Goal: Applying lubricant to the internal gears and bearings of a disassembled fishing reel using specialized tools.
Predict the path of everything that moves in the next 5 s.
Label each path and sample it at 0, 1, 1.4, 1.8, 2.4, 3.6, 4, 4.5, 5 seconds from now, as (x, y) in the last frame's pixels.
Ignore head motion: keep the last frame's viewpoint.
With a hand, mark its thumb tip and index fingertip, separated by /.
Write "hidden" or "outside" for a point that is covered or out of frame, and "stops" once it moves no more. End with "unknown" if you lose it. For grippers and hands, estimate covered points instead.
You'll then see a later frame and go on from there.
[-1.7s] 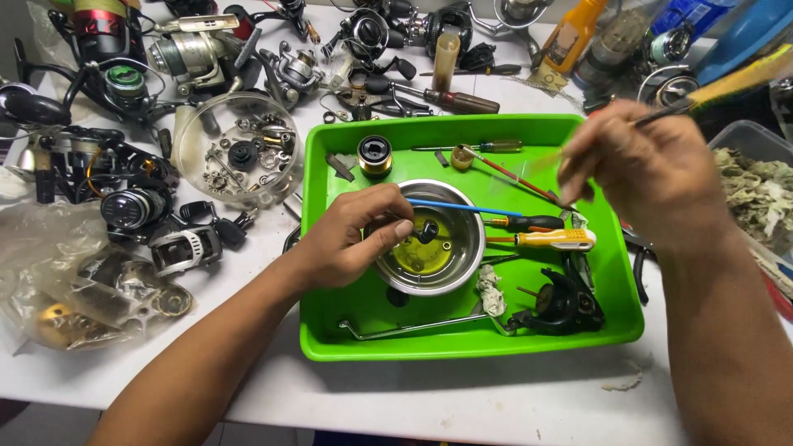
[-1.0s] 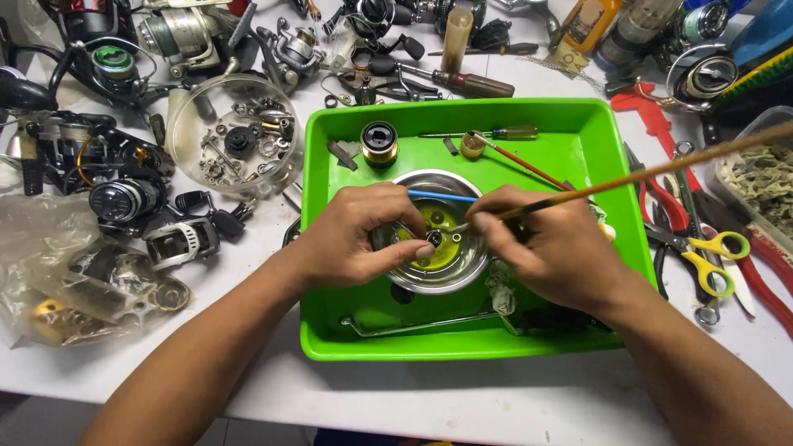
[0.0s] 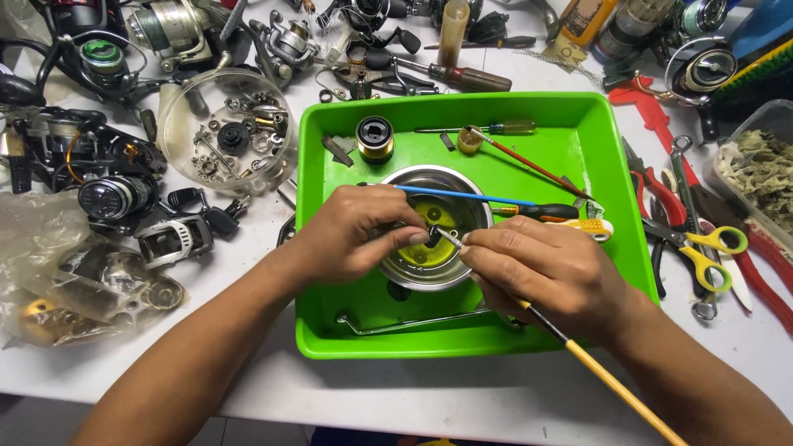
long yellow-handled paintbrush: (567, 343) (572, 320) (608, 242) (640, 243) (637, 249) (649, 251) (566, 321) (559, 303) (558, 355)
small black reel part: (432, 235) (437, 227) (440, 233) (432, 234) (443, 261) (439, 234) (441, 225) (444, 231) (431, 224)
left hand: (423, 236)/(420, 236) (432, 234)/(426, 232) (434, 242)/(428, 241) (420, 231)/(425, 233) (433, 265)/(433, 257) (428, 242)/(426, 235) (445, 242)/(427, 229) (447, 243)/(429, 232) (422, 234)/(421, 227)
right hand: (476, 274)/(465, 253) (476, 252)/(464, 247) (485, 229)/(479, 231) (502, 239)/(480, 233) (499, 261)/(488, 269) (501, 239)/(470, 234) (465, 255)/(463, 233) (460, 249)/(460, 239) (483, 275)/(451, 249)

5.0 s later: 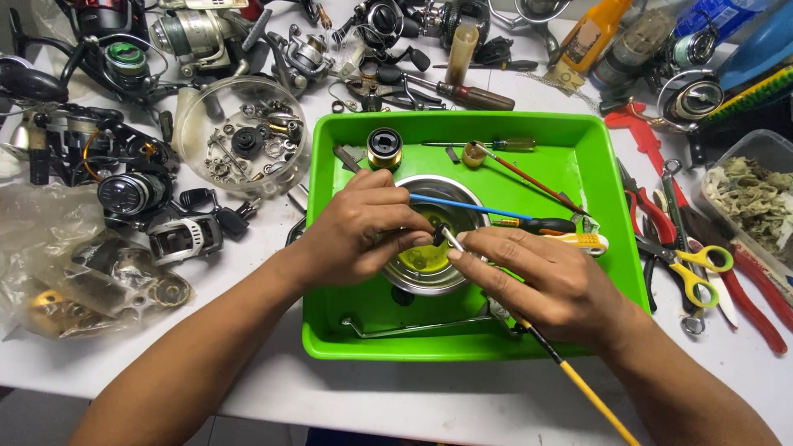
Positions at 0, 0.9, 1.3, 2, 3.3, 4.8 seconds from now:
long yellow-handled paintbrush: (558, 359) (571, 363) (649, 249) (625, 248) (584, 354) (642, 315)
small black reel part: (437, 233) (447, 231) (440, 262) (447, 284) (456, 256) (455, 238)
left hand: (428, 241)/(427, 235) (438, 240)/(434, 232) (428, 255)/(434, 254) (444, 289)/(438, 280) (447, 261)/(445, 256) (444, 246)/(444, 239)
right hand: (487, 282)/(457, 257) (483, 268)/(468, 246) (500, 263)/(476, 266) (490, 285)/(474, 293) (475, 286)/(467, 260) (490, 254)/(471, 243)

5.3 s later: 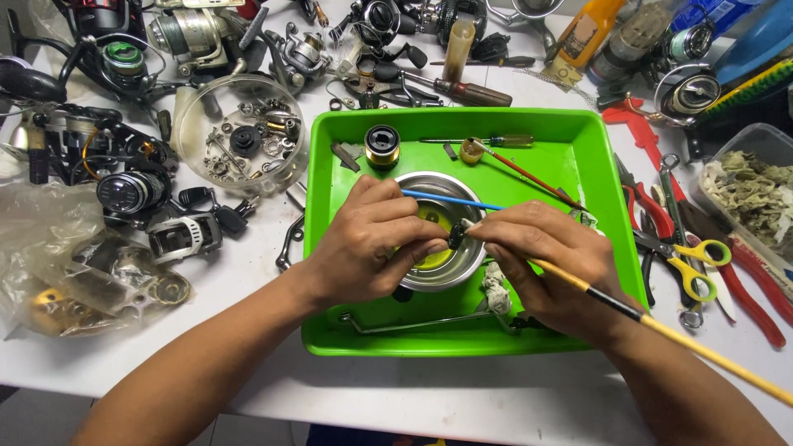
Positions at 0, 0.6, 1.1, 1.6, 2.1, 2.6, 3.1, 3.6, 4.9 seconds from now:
long yellow-handled paintbrush: (638, 316) (684, 213) (662, 185) (610, 214) (606, 225) (543, 297) (543, 284) (524, 283) (593, 265)
small silver metal reel part: hidden hidden hidden hidden (413, 218) (410, 209) (409, 218) (403, 209) (425, 234)
left hand: (444, 245)/(442, 238) (437, 243)/(444, 237) (441, 243)/(432, 244) (428, 258)/(422, 257) (396, 224)/(384, 207) (399, 216)/(384, 206) (402, 214)/(382, 205) (396, 202)/(381, 205) (411, 246)/(400, 243)
right hand: (488, 248)/(473, 234) (523, 224)/(499, 226) (531, 209)/(531, 205) (492, 250)/(485, 240) (486, 253)/(474, 249) (458, 251)/(446, 226) (457, 256)/(447, 242) (456, 251)/(434, 229) (489, 252)/(474, 243)

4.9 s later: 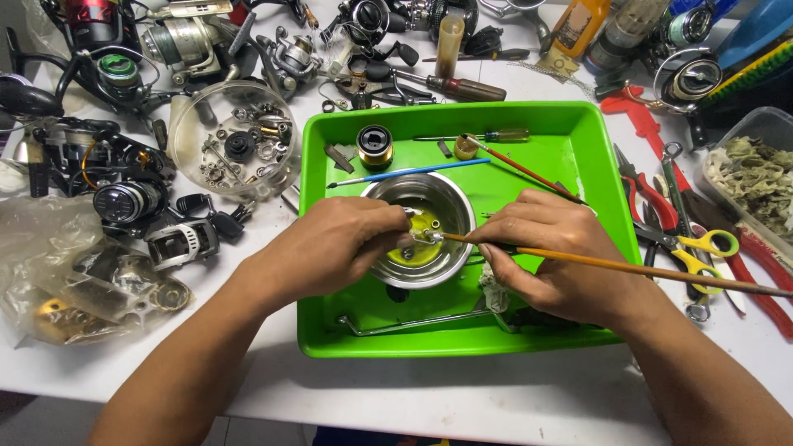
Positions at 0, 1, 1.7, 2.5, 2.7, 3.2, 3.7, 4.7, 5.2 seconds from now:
long yellow-handled paintbrush: (587, 260) (567, 252) (581, 257) (575, 262) (569, 271) (579, 240) (580, 240) (542, 297) (559, 249)
small silver metal reel part: (419, 233) (416, 219) (419, 233) (421, 232) (422, 232) (418, 225) (417, 225) (414, 213) (412, 215)
left hand: (404, 246)/(394, 243) (401, 222)/(387, 224) (404, 234)/(382, 239) (404, 238)/(388, 239) (405, 237)/(387, 240) (396, 232)/(386, 234) (390, 231)/(381, 234) (391, 225)/(388, 226) (401, 221)/(387, 221)
right hand: (481, 249)/(466, 241) (471, 248)/(454, 231) (469, 255)/(449, 247) (464, 254)/(449, 251) (461, 258)/(447, 253) (475, 236)/(462, 232) (472, 235)/(458, 231) (453, 258)/(433, 248) (463, 237)/(449, 235)

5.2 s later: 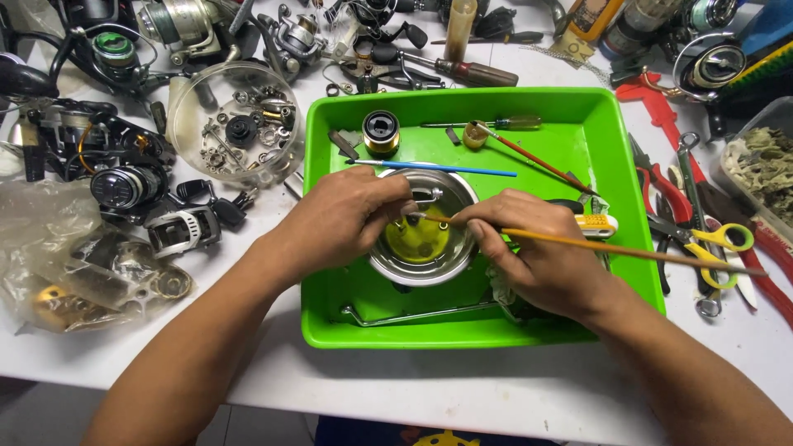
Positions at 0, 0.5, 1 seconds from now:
left hand: (408, 211)/(393, 210) (404, 209)/(412, 202) (411, 205)/(415, 201)
right hand: (473, 228)/(457, 225) (457, 228)/(449, 220) (444, 232)/(438, 225)

